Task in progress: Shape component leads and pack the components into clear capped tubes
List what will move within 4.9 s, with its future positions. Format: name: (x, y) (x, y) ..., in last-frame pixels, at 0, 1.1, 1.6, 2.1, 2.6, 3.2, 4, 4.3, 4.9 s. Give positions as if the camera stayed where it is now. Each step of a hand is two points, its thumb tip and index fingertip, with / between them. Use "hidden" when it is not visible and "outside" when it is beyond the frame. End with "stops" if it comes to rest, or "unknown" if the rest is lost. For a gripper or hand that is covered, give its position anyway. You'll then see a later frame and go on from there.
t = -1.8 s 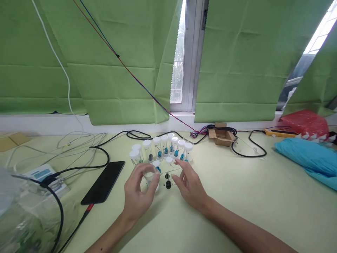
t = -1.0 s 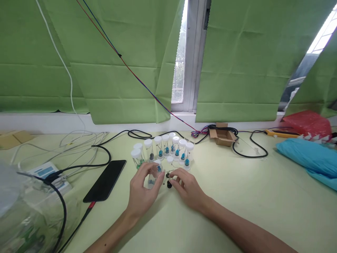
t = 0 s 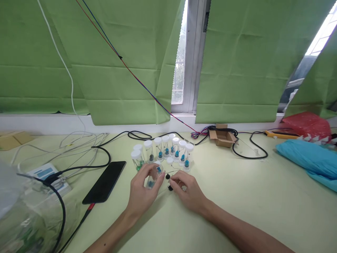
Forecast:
clear plastic tube: (152, 180) (159, 181) (162, 182) (163, 182) (164, 183) (164, 184) (161, 179) (159, 181) (159, 182)
bunch of black disc components with leads: (171, 188) (177, 172) (174, 176) (168, 178) (164, 183) (162, 186) (158, 181) (156, 182) (155, 184)
left hand: (163, 174)/(160, 169) (168, 178)/(168, 169) (171, 184)/(172, 172) (172, 183)/(169, 175) (172, 185)/(170, 177) (173, 186)/(172, 177) (169, 182)/(169, 171) stops
right hand: (172, 182)/(170, 186) (190, 164)/(185, 168) (186, 166)/(183, 172) (182, 168)/(181, 173) (177, 172)/(180, 177) (175, 175)/(179, 180) (179, 169)/(181, 179) (177, 172)/(179, 182) (176, 175)/(179, 185)

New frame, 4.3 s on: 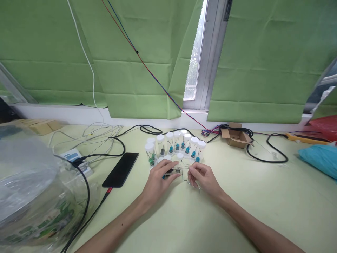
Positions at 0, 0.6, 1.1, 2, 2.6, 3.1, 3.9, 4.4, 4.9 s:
clear plastic tube: (171, 173) (171, 173) (174, 175) (175, 177) (176, 178) (177, 179) (174, 178) (177, 179) (175, 175)
bunch of black disc components with leads: (168, 174) (167, 175) hidden hidden hidden hidden (174, 179) stops
left hand: (179, 173)/(181, 163) (179, 174)/(181, 165) (180, 176)/(183, 167) (181, 180)/(186, 171) (182, 182)/(186, 173) (183, 182)/(188, 174) (176, 165)/(175, 161) (182, 174)/(181, 167) (183, 176)/(181, 169)
right hand: (189, 166)/(190, 176) (189, 169)/(190, 179) (186, 173)/(189, 181) (186, 176)/(189, 182) (185, 178)/(190, 183) (184, 179)/(192, 184) (183, 179)/(183, 184) (180, 188)/(182, 184) (185, 184)/(186, 181)

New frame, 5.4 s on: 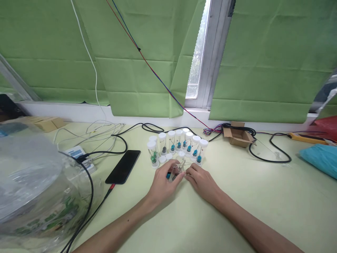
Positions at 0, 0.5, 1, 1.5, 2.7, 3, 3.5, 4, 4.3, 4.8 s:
tiny component with thin wire leads: hidden (184, 171) (185, 170) (188, 164) (188, 167) (187, 167) (185, 169) hidden hidden hidden
left hand: (183, 172)/(181, 166) (179, 168)/(177, 161) (178, 167)/(177, 160) (177, 166)/(176, 159) (182, 177)/(184, 168) (184, 179)/(186, 171) (184, 179)/(186, 171) (180, 166)/(178, 160) (182, 169)/(180, 164) (180, 171)/(178, 168)
right hand: (188, 175)/(187, 177) (188, 174)/(188, 178) (188, 175)/(188, 178) (193, 167)/(191, 172) (195, 166)/(192, 168) (195, 166)/(192, 169) (194, 167)/(191, 170) (193, 166)/(190, 166) (189, 170)/(185, 167) (186, 163)/(179, 156)

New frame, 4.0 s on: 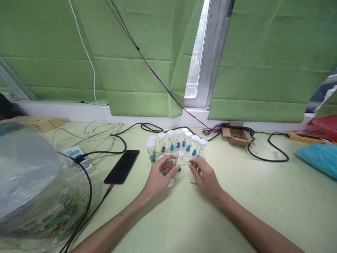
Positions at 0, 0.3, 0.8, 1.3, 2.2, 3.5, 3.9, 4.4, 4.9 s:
clear plastic tube: (172, 171) (174, 170) (173, 167) (171, 169) (171, 168) (174, 168) (179, 170) (180, 174) (181, 174)
bunch of black disc components with leads: hidden hidden hidden hidden hidden (170, 173) (172, 175) (174, 179) (174, 179)
white tube cap: (181, 154) (181, 154) (179, 154) (179, 154) (178, 155) (195, 166) (196, 163) (195, 165) (195, 166)
left hand: (179, 166)/(177, 160) (181, 168)/(179, 164) (180, 170)/(177, 168) (179, 170)/(177, 169) (180, 168)/(177, 166) (180, 169)/(178, 157) (184, 174)/(183, 160) (186, 177)/(186, 162) (186, 179)/(186, 160)
right hand: (192, 166)/(189, 166) (188, 170)/(184, 166) (185, 163)/(178, 155) (184, 162)/(177, 157) (182, 160)/(178, 159) (198, 162)/(192, 162) (199, 162)/(193, 158) (197, 163)/(191, 161) (197, 162)/(190, 162)

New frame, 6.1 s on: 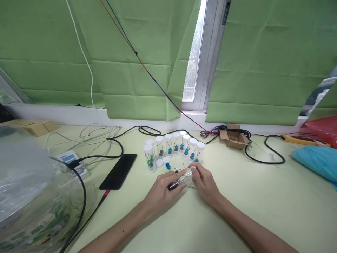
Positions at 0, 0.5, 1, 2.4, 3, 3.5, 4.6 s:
bunch of black disc components with leads: (173, 186) (173, 187) (173, 187) (178, 180) (178, 182) stops
white tube cap: (193, 170) (191, 170) hidden (200, 171) stops
left hand: (184, 184)/(187, 169) (184, 186)/(188, 171) (184, 186)/(189, 170) (182, 171)/(184, 175) (183, 173)/(184, 179) (183, 175)/(185, 179) (183, 172)/(185, 178)

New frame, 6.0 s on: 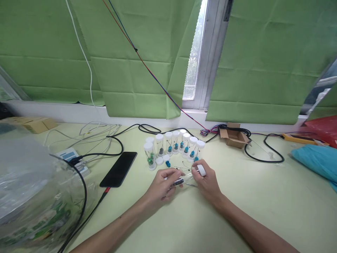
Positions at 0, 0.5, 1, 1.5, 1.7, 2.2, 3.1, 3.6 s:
white tube cap: (201, 170) (203, 173) (203, 172) (202, 172) (203, 172) (203, 172) (203, 169) (196, 159)
left hand: (182, 170)/(185, 177) (184, 175)/(185, 176) (185, 177)/(186, 177) (185, 177)/(187, 179) (185, 177)/(187, 179) (185, 176)/(187, 179) (186, 177)/(188, 174) (183, 171)/(187, 173)
right hand: (192, 169)/(193, 170) (193, 168)/(195, 173) (195, 168)/(198, 175) (195, 167)/(197, 175) (196, 167)/(198, 175) (197, 167)/(197, 176) (196, 164)/(195, 167) (193, 165)/(194, 156)

